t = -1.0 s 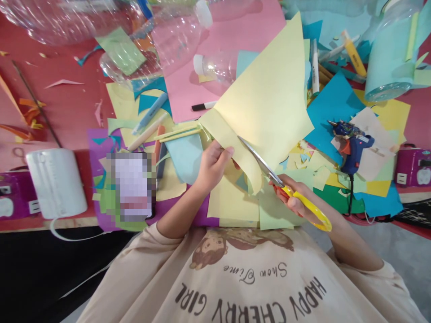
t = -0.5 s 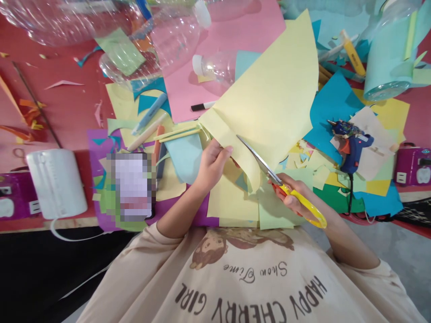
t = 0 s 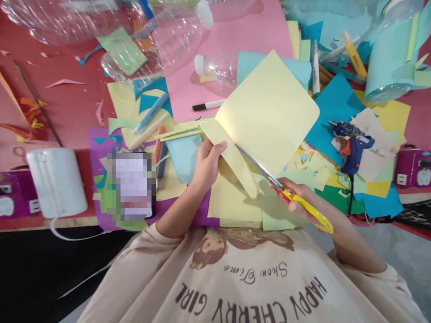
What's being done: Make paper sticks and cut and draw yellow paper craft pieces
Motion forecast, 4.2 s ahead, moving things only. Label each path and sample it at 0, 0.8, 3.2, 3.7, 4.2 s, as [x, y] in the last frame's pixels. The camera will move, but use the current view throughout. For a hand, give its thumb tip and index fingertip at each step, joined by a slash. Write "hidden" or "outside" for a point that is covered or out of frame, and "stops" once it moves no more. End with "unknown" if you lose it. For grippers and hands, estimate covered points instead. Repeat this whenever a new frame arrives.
scissors with yellow and red handles: [281, 188] [278, 185] [275, 184] [272, 183] [270, 182]
large pale yellow paper sheet: [269, 112] [277, 113] [283, 114] [286, 113] [283, 119]
pale yellow paper strip: [233, 156] [239, 158] [239, 163] [241, 165] [237, 168]
left hand: [225, 141]/[229, 140] [235, 146]/[232, 142] [237, 153]/[238, 138] [240, 153]/[232, 121] [226, 141]/[226, 140]
right hand: [286, 204]/[273, 195] [282, 196]/[269, 193] [281, 195]/[266, 191] unknown

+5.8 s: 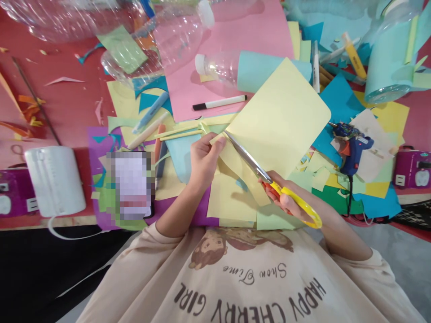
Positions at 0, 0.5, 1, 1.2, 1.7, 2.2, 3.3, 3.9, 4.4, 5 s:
scissors with yellow and red handles: hidden [267, 180] [267, 180] [268, 180] [278, 176] [290, 139] [287, 127] stops
large pale yellow paper sheet: [281, 118] [282, 120] [283, 122] [282, 121] [259, 119] stops
pale yellow paper strip: [238, 167] [237, 168] [237, 168] [237, 169] [235, 170] [231, 166] [267, 129] [262, 140] [267, 138] [265, 138]
left hand: [224, 136]/[221, 150] [226, 138]/[223, 150] [226, 138]/[223, 151] [224, 140]/[220, 152] [215, 141]/[209, 153] [216, 131]/[209, 145] [241, 140]/[241, 122] [246, 144]/[241, 141] [244, 138]/[242, 130] [248, 141]/[246, 131]

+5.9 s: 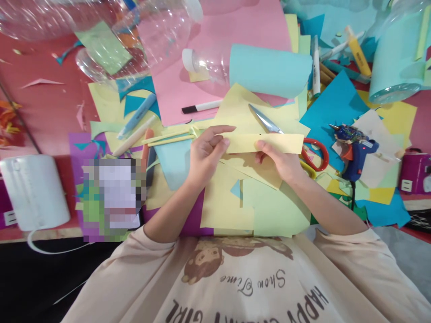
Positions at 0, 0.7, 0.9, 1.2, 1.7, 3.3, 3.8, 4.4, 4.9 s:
pale yellow paper strip: [263, 143] [264, 142] [263, 142] [266, 143] [265, 145] [241, 159] [239, 156] [244, 147] [245, 147]
left hand: [231, 139]/[234, 132] [230, 137]/[225, 133] [230, 138]/[226, 132] [231, 138]/[228, 133] [234, 138]/[228, 144] unknown
right hand: [256, 141]/[257, 151] [257, 140]/[259, 148] [257, 140]/[259, 148] [258, 140]/[260, 148] [256, 143]/[259, 154] [252, 154]/[257, 152] [251, 153]/[258, 156] [257, 146]/[265, 152] [256, 145]/[267, 153]

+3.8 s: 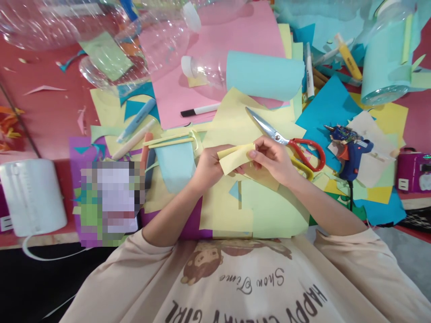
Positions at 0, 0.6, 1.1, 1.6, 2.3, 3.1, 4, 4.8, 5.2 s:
pale yellow paper strip: [237, 157] [242, 148] [242, 148] [243, 149] [243, 148] [238, 145] [246, 149] [248, 171] [247, 162]
left hand: [247, 158]/[247, 158] [236, 147]/[233, 140] [233, 145]/[233, 135] [232, 144]/[233, 140] [231, 144]/[234, 140] [222, 140]/[229, 136] [233, 147]/[236, 143] [239, 159]/[242, 161] [238, 152]/[242, 149]
right hand: [248, 153]/[256, 157] [254, 146]/[262, 153] [253, 146]/[264, 153] [258, 142]/[260, 150] [259, 141]/[264, 151] [253, 147]/[256, 157] [260, 141]/[264, 154] [246, 155]/[244, 154] [251, 155]/[257, 153]

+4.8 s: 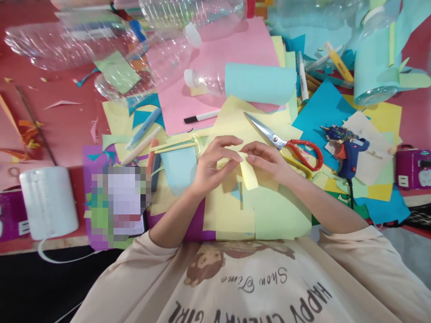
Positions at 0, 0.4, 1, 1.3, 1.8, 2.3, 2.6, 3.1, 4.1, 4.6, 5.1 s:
scissors with yellow and red handles: [285, 144] [285, 144] [285, 144] [285, 144] [285, 144] [285, 144] [285, 144] [285, 144] [321, 160] [294, 190] [293, 188]
pale yellow paper strip: [248, 171] [247, 163] [239, 162] [239, 166] [240, 165] [240, 164] [240, 164] [240, 163] [236, 162] [238, 166] [239, 167]
left hand: [238, 160]/[242, 162] [238, 154]/[242, 151] [246, 159]/[251, 167] [246, 156]/[249, 174] [241, 150]/[249, 173] [244, 158]/[251, 172] [245, 158]/[253, 170] [246, 159]/[252, 167] [245, 157]/[249, 167] [249, 161]/[252, 174] [250, 163]/[252, 179]
right hand: [245, 156]/[243, 156] [250, 156]/[256, 155] [256, 146]/[257, 147] [248, 158]/[252, 163] [250, 156]/[254, 162] [250, 154]/[254, 161] [260, 143]/[255, 140] [262, 142]/[257, 134] [313, 179]/[304, 155] [298, 216]/[283, 192] [298, 207]/[279, 189]

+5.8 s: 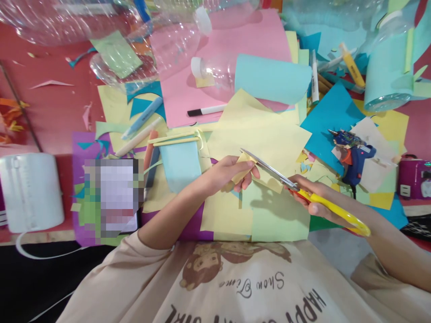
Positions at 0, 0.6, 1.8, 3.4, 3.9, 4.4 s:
scissors with yellow and red handles: [298, 190] [299, 190] [297, 191] [295, 193] [297, 158] [291, 150]
pale yellow paper strip: [242, 168] [242, 170] [243, 171] [244, 174] [230, 152] [239, 138]
left hand: [256, 162]/[256, 179] [251, 160]/[256, 179] [252, 161]/[257, 181] [256, 164]/[258, 185] [230, 142]/[242, 148] [244, 137]/[254, 140]
right hand: [309, 205]/[283, 191] [312, 207]/[284, 191] [302, 210]/[284, 194] [301, 213]/[281, 196] [294, 167]/[299, 153] [278, 155]/[279, 148]

